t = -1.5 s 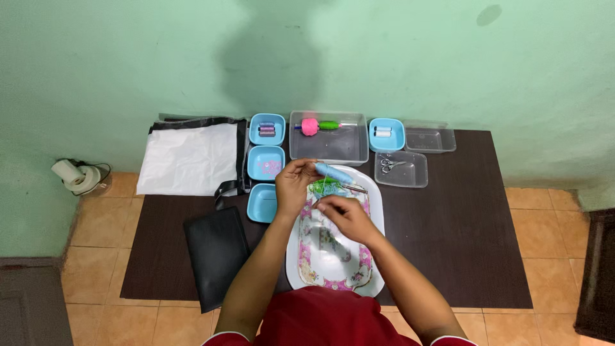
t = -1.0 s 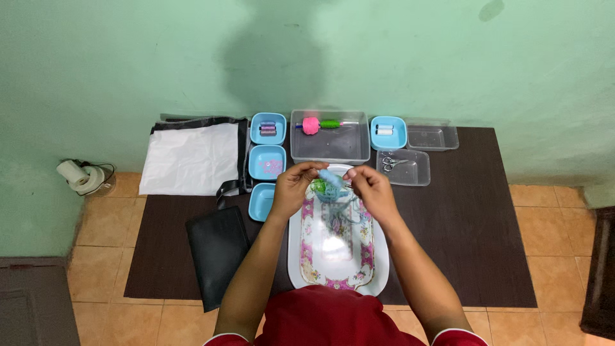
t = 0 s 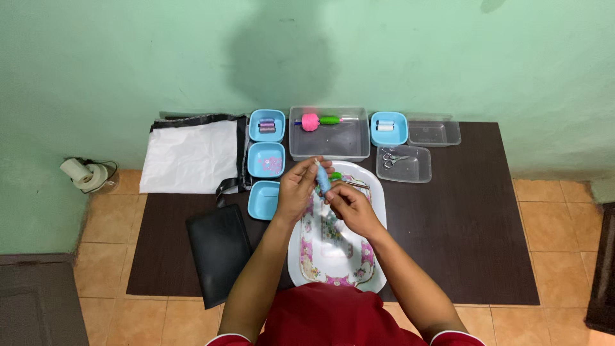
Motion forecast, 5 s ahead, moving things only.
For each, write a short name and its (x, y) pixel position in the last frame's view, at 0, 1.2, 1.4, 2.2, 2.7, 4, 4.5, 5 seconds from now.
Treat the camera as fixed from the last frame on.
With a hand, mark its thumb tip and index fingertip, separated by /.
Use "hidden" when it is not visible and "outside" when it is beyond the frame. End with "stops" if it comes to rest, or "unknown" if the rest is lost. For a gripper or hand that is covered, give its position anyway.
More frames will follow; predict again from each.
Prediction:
stick wound with light blue yarn: (323, 180) (324, 167) (328, 176) (323, 175) (331, 162) (318, 180) (316, 170) (308, 170)
tangle of loose light blue yarn: (330, 221) (334, 214) (334, 213) (346, 212) (332, 213) (336, 199) (338, 192) (333, 189)
right hand: (329, 195)/(327, 203) (317, 202)/(317, 196) (333, 189)/(329, 188) (348, 173)/(345, 182) (336, 185)/(329, 187) (344, 177)/(342, 171) (363, 166)/(359, 160) (358, 168)/(348, 172)

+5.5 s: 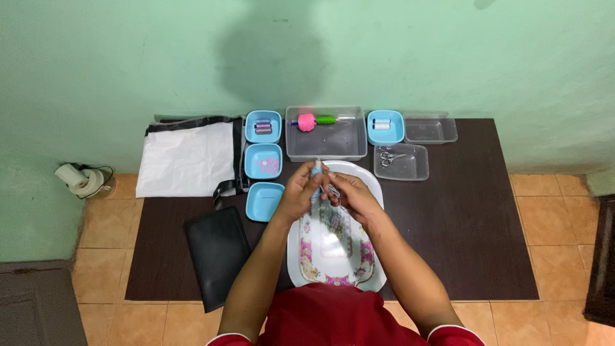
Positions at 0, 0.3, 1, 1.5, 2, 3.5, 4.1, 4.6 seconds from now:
stick wound with light blue yarn: (316, 179) (297, 177) (261, 166) (243, 169) (293, 173) (308, 178) (297, 172) (312, 181)
tangle of loose light blue yarn: (332, 194) (350, 156) (359, 155) (339, 180) (321, 193) (334, 180) (334, 180) (337, 185)
left hand: (320, 176)/(327, 170) (295, 168)/(305, 166) (273, 164)/(273, 176) (235, 152)/(242, 163) (306, 173)/(306, 182) (328, 177)/(325, 173) (311, 175)/(313, 176) (335, 182)/(335, 180)
right hand: (334, 175)/(321, 180) (357, 163)/(351, 164) (361, 162)/(356, 166) (372, 174)/(368, 180) (314, 202)/(313, 175) (357, 177)/(363, 166) (357, 176)/(351, 176) (348, 181)/(344, 181)

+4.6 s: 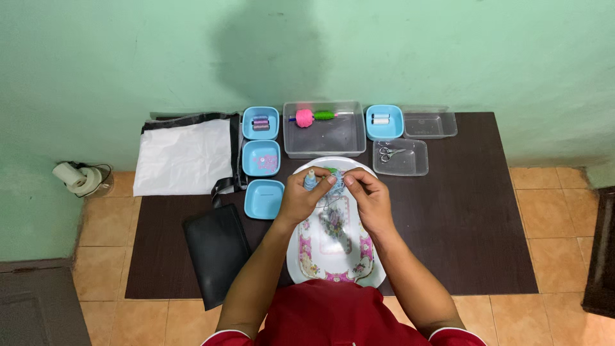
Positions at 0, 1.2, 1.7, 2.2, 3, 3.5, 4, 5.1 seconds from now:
stick wound with light blue yarn: (310, 181) (317, 182) (309, 174) (310, 176) (311, 181) (312, 178) (305, 174) (286, 163)
tangle of loose light blue yarn: (335, 184) (341, 174) (335, 176) (337, 179) (336, 173) (335, 176) (338, 174) (360, 172)
left hand: (334, 181)/(333, 179) (338, 179)/(336, 176) (325, 170)/(327, 170) (327, 168)/(328, 170) (332, 171)/(329, 171) (330, 168)/(330, 174) (327, 166)/(328, 168) (297, 153)/(300, 160)
right hand: (347, 179)/(342, 180) (344, 180)/(342, 175) (351, 169)/(336, 169) (352, 170)/(340, 174) (341, 176)/(343, 175) (343, 177)/(344, 172) (358, 168)/(357, 171) (404, 157)/(385, 176)

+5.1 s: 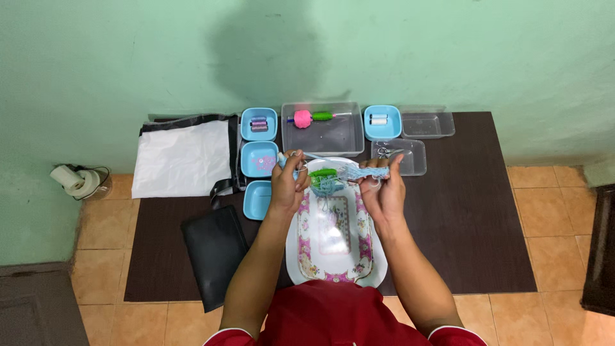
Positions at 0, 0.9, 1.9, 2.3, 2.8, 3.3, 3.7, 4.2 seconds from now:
stick wound with light blue yarn: (285, 163) (294, 163) (301, 170) (282, 160) (275, 162) (294, 172) (263, 165) (307, 183)
tangle of loose light blue yarn: (359, 172) (353, 168) (323, 187) (353, 170) (367, 157) (335, 185) (333, 182) (348, 179)
left hand: (296, 154)/(299, 160) (311, 157)/(311, 158) (322, 168)/(325, 163) (299, 156)/(299, 148) (299, 164)/(296, 155) (317, 170)/(316, 161) (290, 167)/(284, 151) (334, 190)/(333, 180)
right hand: (403, 157)/(384, 176) (388, 163)/(385, 181) (330, 189)/(331, 183) (385, 158)/(379, 160) (404, 149)/(398, 158) (320, 192)/(329, 175) (349, 173)/(346, 176) (366, 164)/(361, 169)

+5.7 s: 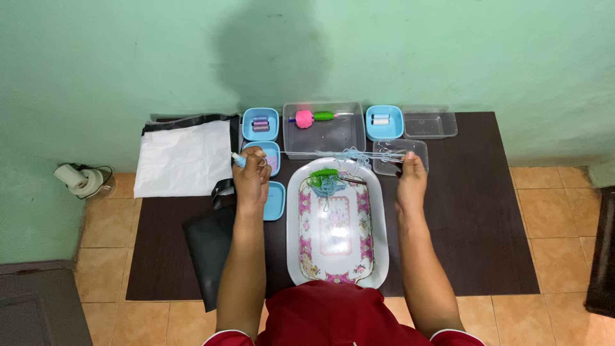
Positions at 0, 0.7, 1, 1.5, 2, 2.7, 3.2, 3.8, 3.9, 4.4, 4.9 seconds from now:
stick wound with light blue yarn: (240, 161) (273, 161) (336, 188) (314, 183) (298, 169) (315, 175) (321, 178) (319, 176) (322, 176) (313, 173) (295, 179)
tangle of loose light blue yarn: (356, 156) (363, 189) (358, 193) (345, 182) (357, 171) (345, 170) (348, 166) (343, 159) (345, 157) (371, 158) (384, 158)
left hand: (258, 151)/(259, 153) (286, 154)/(279, 147) (350, 198)/(349, 178) (335, 183)/(337, 181) (311, 164)/(312, 160) (335, 170)/(336, 169) (339, 174)/(341, 171) (339, 170)/(337, 168) (341, 170)/(339, 168) (331, 167)/(331, 167) (319, 188)/(313, 191)
right hand: (410, 153)/(399, 159) (397, 146)/(389, 155) (400, 143)/(394, 152) (370, 166)/(373, 160) (372, 166)/(371, 165) (365, 166)/(360, 166) (354, 172)/(349, 170) (362, 169)/(365, 168) (352, 173)/(358, 167) (385, 160)/(382, 158) (402, 148)/(397, 150)

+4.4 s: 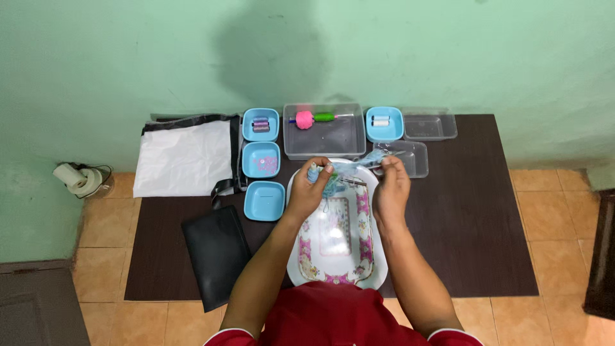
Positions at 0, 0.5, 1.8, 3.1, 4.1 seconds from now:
stick wound with light blue yarn: (313, 174) (295, 180) (308, 177) (330, 175) (329, 167)
tangle of loose light blue yarn: (371, 159) (384, 159) (354, 212) (357, 212) (331, 200)
left hand: (331, 168)/(331, 167) (319, 189)/(313, 191) (305, 154)/(314, 164) (321, 169)/(326, 155) (324, 169)/(321, 157)
right hand: (385, 161)/(382, 159) (402, 149)/(397, 151) (370, 166)/(361, 175) (356, 168)/(353, 166) (330, 199)/(332, 194)

